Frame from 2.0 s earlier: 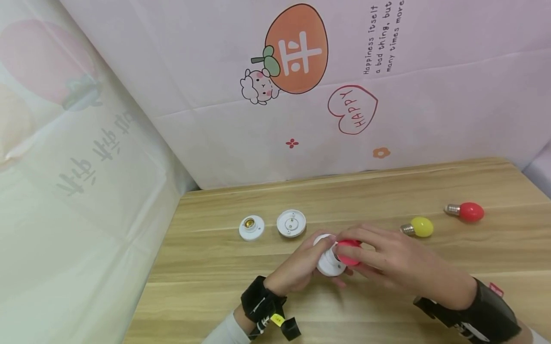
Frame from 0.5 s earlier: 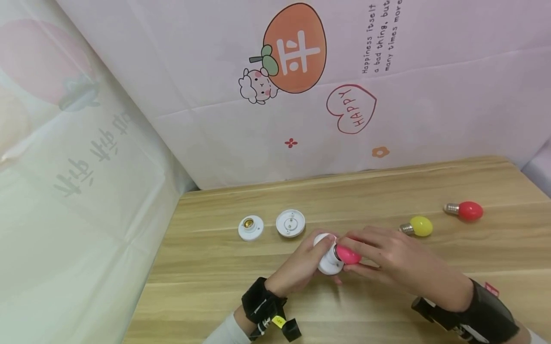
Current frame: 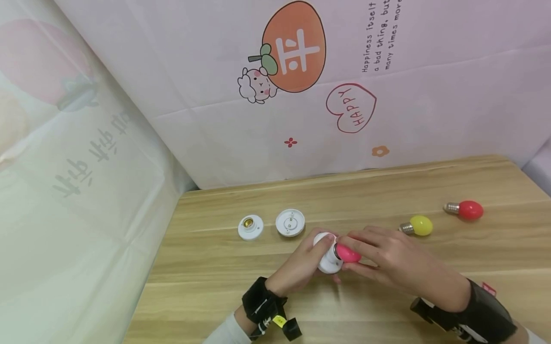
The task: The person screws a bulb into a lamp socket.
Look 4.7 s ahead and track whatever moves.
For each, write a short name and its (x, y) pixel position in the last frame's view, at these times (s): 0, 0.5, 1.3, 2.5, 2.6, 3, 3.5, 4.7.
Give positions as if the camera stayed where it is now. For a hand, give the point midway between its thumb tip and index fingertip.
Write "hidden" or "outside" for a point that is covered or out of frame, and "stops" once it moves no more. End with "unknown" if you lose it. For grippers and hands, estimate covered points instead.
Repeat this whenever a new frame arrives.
pink light bulb: (348, 251) (346, 251) (354, 240) (420, 213) (428, 212) (451, 207) (441, 189) (414, 181)
white lamp socket: (327, 254) (326, 252) (338, 248) (402, 222) (409, 222) (430, 217) (426, 200) (406, 194)
right hand: (349, 257) (347, 256) (353, 244) (416, 216) (424, 216) (440, 209) (438, 192) (411, 182)

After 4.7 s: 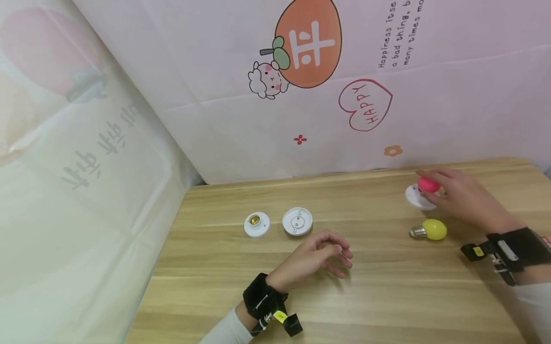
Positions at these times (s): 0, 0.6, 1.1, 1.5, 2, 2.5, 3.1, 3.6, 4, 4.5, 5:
white lamp socket: (297, 222) (297, 222) (297, 222) (297, 222) (301, 219) (302, 222) (302, 224) (302, 223) (304, 221) (309, 218) (313, 217)
yellow light bulb: (430, 229) (430, 229) (430, 229) (430, 229) (431, 229) (431, 229) (428, 229) (426, 227) (424, 225) (418, 221) (413, 218)
left hand: (351, 248) (350, 246) (320, 220) (311, 214) (311, 212) (314, 220) (313, 223) (315, 220) (318, 217) (321, 214) (325, 213)
right hand: (426, 184) (425, 183) (442, 190) (441, 217) (430, 231) (429, 231) (429, 233) (427, 230) (422, 229) (417, 225) (410, 220)

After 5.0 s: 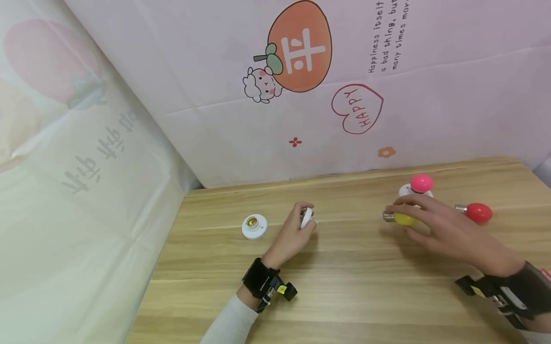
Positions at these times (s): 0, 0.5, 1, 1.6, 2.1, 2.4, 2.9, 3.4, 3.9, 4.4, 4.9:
white lamp socket: (307, 218) (317, 223) (328, 228) (336, 231) (336, 233) (337, 234) stops
yellow light bulb: (402, 218) (393, 214) (382, 212) (376, 218) (367, 227) (364, 228) (363, 231) stops
left hand: (319, 213) (327, 212) (338, 215) (347, 216) (349, 219) (351, 219) (352, 220) stops
right hand: (400, 220) (392, 215) (383, 214) (377, 220) (369, 227) (365, 229) (361, 232) (362, 234) (364, 235) (365, 237) (365, 240)

